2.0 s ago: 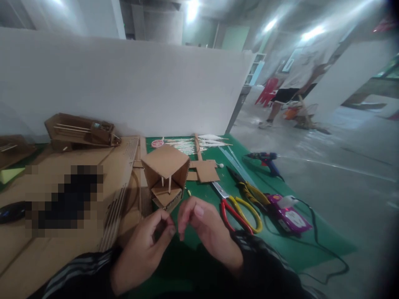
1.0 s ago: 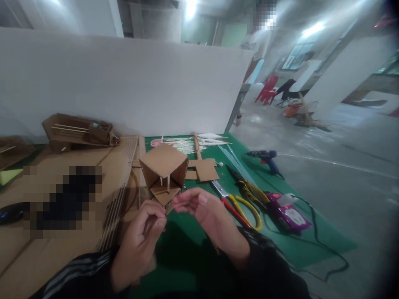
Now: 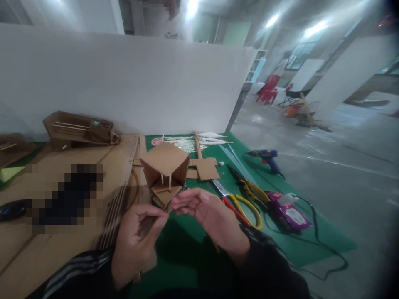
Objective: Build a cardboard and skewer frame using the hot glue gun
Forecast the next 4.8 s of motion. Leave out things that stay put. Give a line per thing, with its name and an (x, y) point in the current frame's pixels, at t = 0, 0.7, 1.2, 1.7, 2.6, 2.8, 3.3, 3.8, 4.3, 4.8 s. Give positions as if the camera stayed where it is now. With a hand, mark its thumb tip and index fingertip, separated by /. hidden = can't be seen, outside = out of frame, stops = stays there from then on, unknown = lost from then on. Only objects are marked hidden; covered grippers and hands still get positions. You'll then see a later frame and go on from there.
left hand: (159, 216)/(157, 213) (167, 216)/(164, 213) (159, 210)/(161, 211) (162, 211)/(161, 209) (156, 213)/(159, 211) (158, 216)/(161, 211) (162, 218)/(160, 213) (162, 218)/(159, 212) (160, 214)/(157, 210) (160, 207)/(155, 208)
right hand: (200, 193)/(181, 196) (192, 208)/(170, 207) (196, 195)/(181, 204) (189, 209)/(175, 219) (186, 234)/(170, 226) (187, 235)/(170, 228) (184, 232)/(169, 223) (183, 231)/(169, 223) (178, 230)/(165, 218) (180, 232)/(166, 222)

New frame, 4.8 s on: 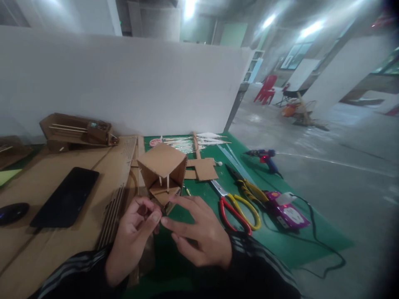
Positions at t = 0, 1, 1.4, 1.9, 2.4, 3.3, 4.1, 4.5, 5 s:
left hand: (158, 208)/(153, 209) (163, 222)/(160, 218) (158, 216)/(158, 216) (161, 216)/(166, 210) (161, 210)/(157, 216) (157, 214)/(166, 208) (159, 218)/(170, 214) (165, 222)/(174, 217) (168, 222)/(170, 214)
right hand: (178, 233)/(163, 224) (210, 218)/(185, 184) (203, 214)/(180, 192) (194, 219)/(174, 202) (191, 211)/(178, 204) (174, 223)/(168, 215) (179, 216)/(174, 216) (178, 217)/(171, 215) (175, 224)/(163, 221)

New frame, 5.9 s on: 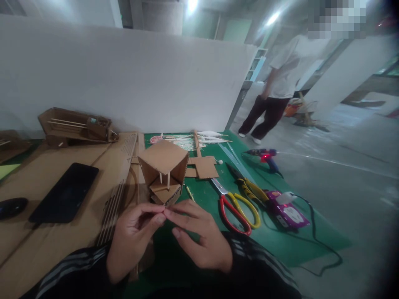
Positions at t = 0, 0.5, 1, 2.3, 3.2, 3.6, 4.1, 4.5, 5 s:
left hand: (162, 215)/(163, 211) (153, 208)/(157, 208) (154, 211)/(160, 208) (158, 210)/(161, 213) (170, 220)/(165, 228) (169, 220)/(161, 228) (166, 217)/(159, 224) (166, 217)/(158, 226) (170, 226)/(161, 233)
right hand: (177, 229)/(161, 216) (180, 231)/(162, 220) (181, 232)/(164, 226) (188, 237)/(169, 238) (197, 242)/(174, 233) (189, 252)/(191, 204) (195, 243)/(196, 205) (193, 197)/(192, 172) (190, 192)/(186, 196)

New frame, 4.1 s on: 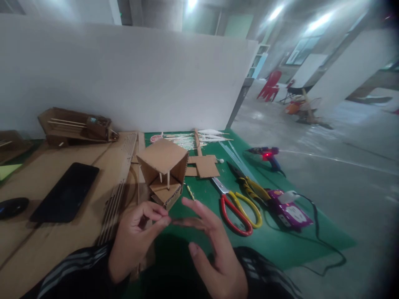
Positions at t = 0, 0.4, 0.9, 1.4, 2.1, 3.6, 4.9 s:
left hand: (166, 216)/(159, 223) (167, 217)/(158, 226) (171, 226)/(162, 233) (175, 236)/(164, 242) (173, 227)/(171, 229) (155, 209)/(159, 233) (153, 208)/(174, 207)
right hand: (195, 243)/(196, 204) (194, 197)/(192, 172) (190, 191)/(186, 195) (186, 208)/(179, 200) (187, 232)/(181, 238) (199, 231)/(181, 211) (187, 211)/(183, 214)

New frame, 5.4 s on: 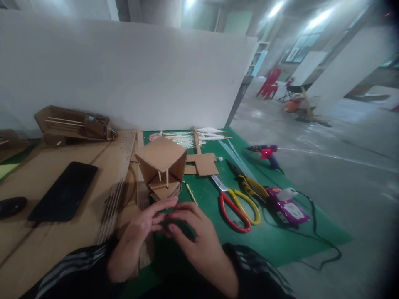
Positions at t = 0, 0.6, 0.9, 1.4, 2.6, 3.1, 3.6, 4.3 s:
left hand: (149, 213)/(173, 203) (141, 199)/(172, 201) (169, 220)/(173, 210) (170, 222)/(165, 200) (169, 220)/(171, 209) (168, 216)/(173, 209) (164, 215)/(170, 209) (161, 222)/(166, 227)
right hand: (173, 224)/(167, 219) (196, 201)/(190, 207) (198, 202)/(187, 203) (193, 215)/(173, 214) (187, 226)/(169, 213) (181, 231)/(169, 213) (182, 230)/(171, 213) (180, 233)/(164, 226)

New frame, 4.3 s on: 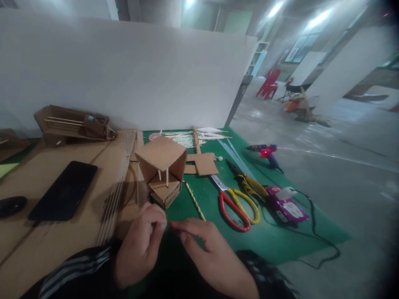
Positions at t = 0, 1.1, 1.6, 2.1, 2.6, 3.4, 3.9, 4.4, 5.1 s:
left hand: (160, 221)/(166, 226) (172, 216)/(163, 201) (153, 212)/(155, 216) (83, 96)/(77, 92) (103, 118)/(101, 113) (149, 187)/(135, 153) (152, 179)/(157, 158) (145, 162)/(153, 140) (149, 160)/(149, 131)
right hand: (180, 232)/(164, 225) (173, 225)/(168, 214) (183, 216)/(177, 211) (185, 218)/(176, 213) (188, 215)/(179, 209) (182, 197)/(172, 186) (184, 195)/(174, 180) (190, 187)/(186, 165) (181, 187)/(180, 191)

